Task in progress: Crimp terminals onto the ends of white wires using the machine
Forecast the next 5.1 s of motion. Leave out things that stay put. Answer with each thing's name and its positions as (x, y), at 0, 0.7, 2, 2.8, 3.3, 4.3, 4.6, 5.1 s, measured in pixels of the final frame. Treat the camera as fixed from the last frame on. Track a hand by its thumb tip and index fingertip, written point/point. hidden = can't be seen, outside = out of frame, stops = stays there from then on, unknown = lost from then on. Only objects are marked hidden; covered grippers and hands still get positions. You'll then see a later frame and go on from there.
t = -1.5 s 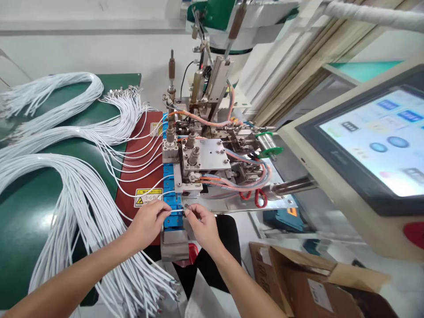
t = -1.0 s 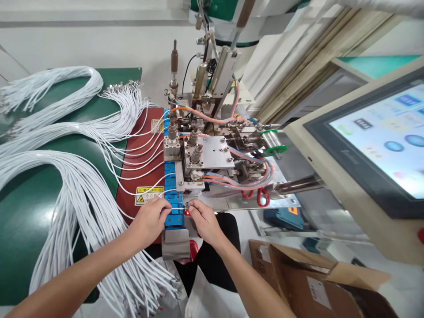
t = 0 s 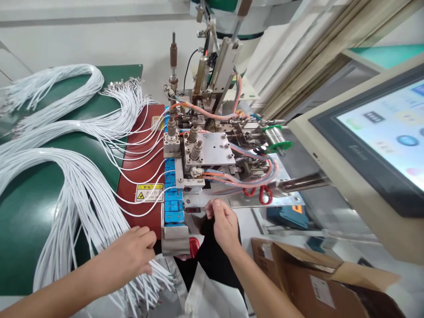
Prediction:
white wire: hidden (182, 227) (181, 216) (181, 219) (179, 219) (175, 219) (177, 217) (175, 211)
left hand: (156, 263)/(152, 262) (175, 226)/(181, 228) (181, 215)/(183, 214) (181, 218)/(181, 219) (180, 217)/(182, 216) (178, 214)/(176, 217) (180, 216)/(179, 218) (170, 212)/(174, 211)
right hand: (216, 199)/(208, 212) (194, 226)/(190, 225) (187, 212)/(184, 218) (186, 211)/(184, 219) (185, 213)/(184, 215) (183, 216)/(185, 228) (185, 212)/(184, 216) (189, 206)/(188, 212)

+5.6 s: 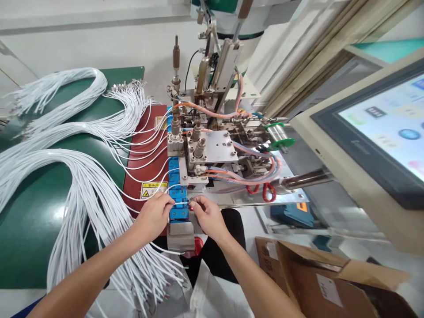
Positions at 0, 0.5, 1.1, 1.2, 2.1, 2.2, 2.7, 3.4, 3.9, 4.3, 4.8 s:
white wire: (180, 204) (179, 204) (155, 209) stops
white wire: hidden hidden (165, 254) (164, 256) (186, 230) (189, 223) (181, 211) (183, 219) (182, 214) (183, 223) (182, 211)
left hand: (169, 204)/(175, 205) (169, 204)/(175, 206) (159, 252)/(157, 254) (156, 253)/(154, 256) (184, 230)/(186, 234) (185, 225)/(189, 227) (183, 215)/(185, 202) (186, 221)/(186, 226) (183, 214)/(184, 218) (182, 225)/(183, 235) (181, 213)/(182, 216)
right hand: (192, 201)/(192, 208) (192, 196)/(194, 209) (212, 195)/(205, 206) (213, 196)/(206, 208) (197, 224)/(192, 225) (199, 219)/(193, 221) (191, 222)/(179, 216) (191, 217)/(189, 223) (190, 214)/(188, 219) (191, 223)/(190, 228) (188, 210)/(187, 217)

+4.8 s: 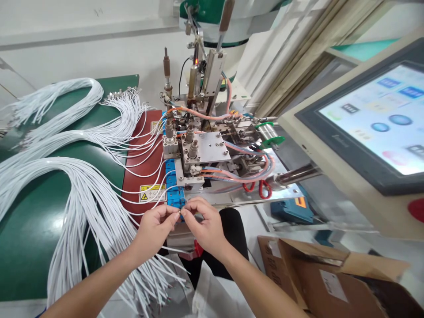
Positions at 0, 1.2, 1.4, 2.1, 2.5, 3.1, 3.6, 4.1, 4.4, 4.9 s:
white wire: (179, 211) (178, 204) (178, 204) (177, 204) (156, 203) stops
left hand: (179, 214)/(181, 216) (168, 204)/(175, 205) (168, 205)/(174, 206) (168, 206)/(172, 207) (166, 224)/(168, 220) (181, 220)/(184, 221) (185, 214)/(189, 205) (186, 221)/(186, 226) (182, 214)/(184, 218) (182, 214)/(185, 218)
right hand: (185, 210)/(185, 217) (190, 204)/(190, 209) (190, 201)/(191, 209) (190, 197)/(193, 210) (207, 194)/(201, 204) (201, 217)/(195, 218) (188, 211)/(189, 216) (189, 215)/(188, 217) (189, 209)/(188, 215) (188, 209)/(189, 216)

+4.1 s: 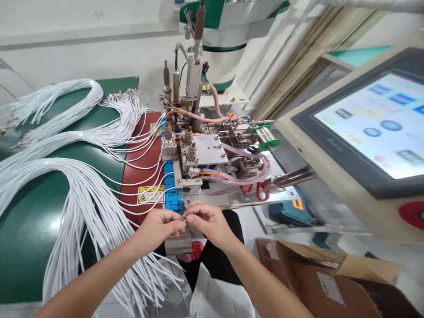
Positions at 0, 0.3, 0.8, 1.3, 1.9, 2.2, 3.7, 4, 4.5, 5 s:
white wire: (183, 219) (181, 214) (181, 213) (179, 214) (180, 211) (181, 213) (176, 206) stops
left hand: (184, 223)/(184, 228) (180, 215)/(182, 220) (180, 216)/(183, 220) (180, 217)/(182, 221) (179, 214)/(178, 218) (182, 216)/(182, 220) (166, 206)/(172, 208) (166, 206)/(172, 208) (167, 207)/(171, 209) (168, 209)/(169, 211)
right hand: (187, 217)/(186, 219) (187, 211)/(186, 217) (186, 211)/(187, 218) (187, 212)/(187, 218) (187, 211)/(187, 221) (186, 210)/(187, 214) (185, 201)/(186, 206) (186, 200)/(186, 204) (187, 202)/(189, 208) (187, 200)/(190, 213)

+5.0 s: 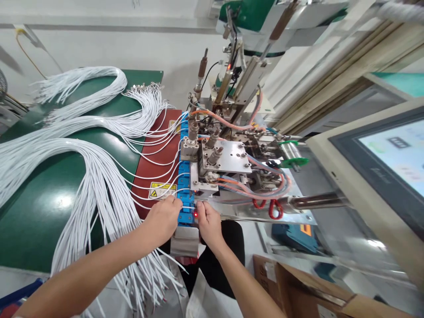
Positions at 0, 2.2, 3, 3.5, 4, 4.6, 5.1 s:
white wire: (187, 208) hidden (161, 203) stops
white wire: hidden (179, 263) (200, 227) (197, 223) (197, 219) (194, 217) (193, 218)
left hand: (178, 207)/(178, 210) (169, 244)/(170, 255) (196, 227)/(199, 214) (198, 226)/(203, 222) (197, 220)/(196, 223) (197, 220)/(193, 222) (193, 220)/(193, 223)
right hand: (199, 202)/(200, 216) (231, 213)/(223, 226) (209, 226)/(205, 225) (204, 223)/(204, 219) (206, 217)/(203, 222) (200, 216)/(197, 222) (202, 218)/(201, 223)

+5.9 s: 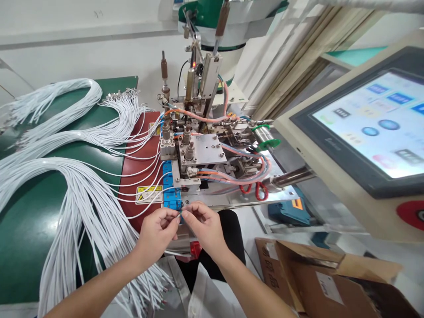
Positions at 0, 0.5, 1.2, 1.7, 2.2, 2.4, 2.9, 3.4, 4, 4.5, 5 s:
white wire: (180, 214) (179, 214) (176, 207) (175, 206) (172, 206) (172, 205) (168, 200) (153, 214) stops
white wire: hidden hidden (171, 254) (171, 254) (171, 254) (171, 254) (171, 254) (175, 255) (189, 219) (187, 217) (182, 216)
left hand: (180, 218)/(178, 220) (178, 217)/(182, 211) (169, 209)/(177, 208) (167, 207)/(174, 208) (167, 207)/(172, 210) (167, 209)/(173, 210) (164, 208)/(170, 203) (159, 248)/(158, 252) (187, 223)/(190, 202) (186, 220)/(191, 220) (182, 216)/(182, 225)
right hand: (184, 212)/(184, 215) (188, 214)/(186, 218) (187, 206)/(186, 210) (187, 205)/(186, 210) (184, 199)/(188, 211) (185, 200)/(188, 211) (199, 194)/(196, 206) (206, 200)/(203, 213) (197, 215)/(191, 214) (194, 215)/(191, 217) (186, 214)/(186, 219)

